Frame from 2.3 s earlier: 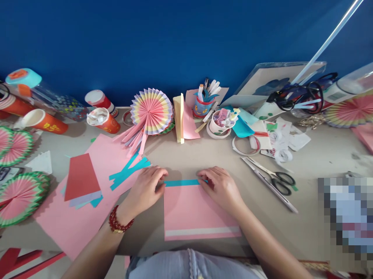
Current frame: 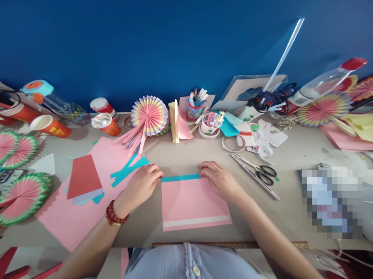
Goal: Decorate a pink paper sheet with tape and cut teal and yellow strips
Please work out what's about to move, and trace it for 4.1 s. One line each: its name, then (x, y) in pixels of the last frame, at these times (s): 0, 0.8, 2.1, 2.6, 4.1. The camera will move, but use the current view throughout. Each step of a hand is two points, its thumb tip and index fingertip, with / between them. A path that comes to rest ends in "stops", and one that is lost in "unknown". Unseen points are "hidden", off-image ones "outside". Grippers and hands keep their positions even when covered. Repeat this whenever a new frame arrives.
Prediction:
teal paper strip: (130, 169) (130, 169) (136, 156) (145, 205) (221, 180)
left hand: (159, 176)/(163, 180) (144, 180)/(153, 176) (133, 158)/(139, 157) (150, 187)/(153, 201) (193, 193)/(198, 188)
right hand: (210, 174)/(202, 179) (208, 176)/(201, 179) (209, 176)/(200, 176) (174, 204)/(163, 191) (221, 178)/(220, 178)

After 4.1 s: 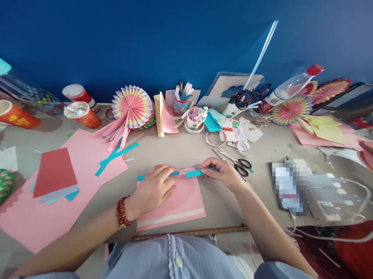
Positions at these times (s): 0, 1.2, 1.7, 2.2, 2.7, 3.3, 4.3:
teal paper strip: (201, 172) (192, 170) stops
right hand: (201, 170)/(201, 170) (194, 169)/(193, 170) (194, 169)/(193, 170) (194, 169)/(193, 170) (194, 168)/(193, 170) (194, 169)/(192, 171) (199, 168)/(198, 169)

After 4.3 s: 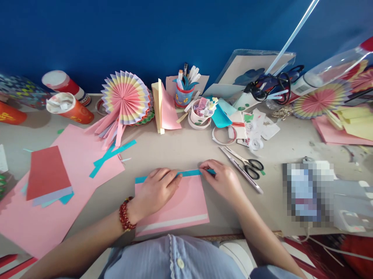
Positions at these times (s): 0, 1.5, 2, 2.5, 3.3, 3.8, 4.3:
teal paper strip: (197, 172) (196, 173) (197, 173) (197, 173) (203, 174) (208, 178) hidden
left hand: (177, 184)/(182, 178) (176, 185)/(181, 177) (177, 187)/(182, 173) (169, 182)/(176, 170) (164, 215)/(176, 204) (162, 208)/(172, 201) (161, 209)/(170, 197)
right hand: (204, 170)/(202, 171) (197, 184)/(189, 176) (208, 178)/(200, 170) (204, 183)/(196, 172) (189, 183)/(184, 166) (184, 179)/(182, 171) (191, 169)/(187, 169)

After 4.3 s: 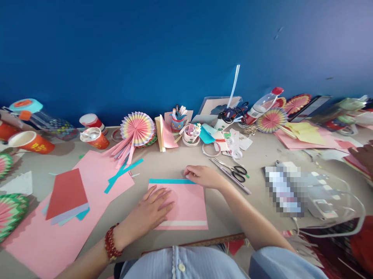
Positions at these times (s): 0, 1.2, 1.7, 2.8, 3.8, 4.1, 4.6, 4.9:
left hand: (168, 216)/(175, 204) (185, 179)/(191, 175) (181, 181)/(190, 177) (180, 181)/(186, 183) stops
right hand: (190, 176)/(187, 177) (196, 186)/(191, 177) (204, 187)/(195, 180) stops

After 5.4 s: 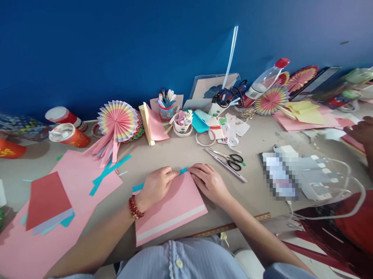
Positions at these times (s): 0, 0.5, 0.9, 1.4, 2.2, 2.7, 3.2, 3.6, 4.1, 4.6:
teal paper strip: (184, 170) (183, 171) (184, 171) (183, 172) (183, 171) (183, 171) (183, 171) (183, 172) (178, 173) (167, 177)
left hand: (171, 177)/(179, 174) (171, 176)/(180, 173) (171, 175)/(180, 173) (171, 174)/(179, 173) (171, 176)/(180, 173) (171, 175)/(180, 173) (171, 175)/(179, 173) (171, 174)/(180, 170) (173, 172)/(181, 163) (161, 166)/(163, 169)
right hand: (195, 175)/(186, 170) (194, 176)/(186, 170) (198, 171)/(186, 166) (198, 173)/(185, 170) (199, 175)/(187, 173) (199, 175)/(188, 174) (199, 170)/(188, 168) (195, 172)/(189, 162) (178, 181)/(176, 168) (167, 178)/(169, 169)

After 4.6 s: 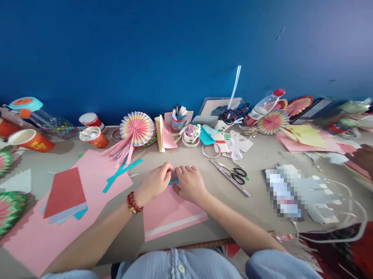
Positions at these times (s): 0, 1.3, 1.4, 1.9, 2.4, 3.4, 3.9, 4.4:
teal paper strip: (174, 182) (190, 181) (191, 180) (199, 178) (202, 178) (201, 169) (170, 167) (170, 167)
left hand: (170, 172)/(172, 175) (178, 183)/(185, 179) (178, 183)/(185, 179) (179, 182)/(182, 182) (189, 181)/(189, 180) (188, 182)/(189, 183) (155, 191)/(161, 190) (166, 230)/(175, 212)
right hand: (174, 184)/(177, 175) (190, 184)/(185, 176) (195, 183)/(189, 177) (207, 177)/(208, 180) (209, 175)/(211, 181) (211, 173)/(210, 177) (185, 163)/(182, 161) (179, 189)/(176, 181)

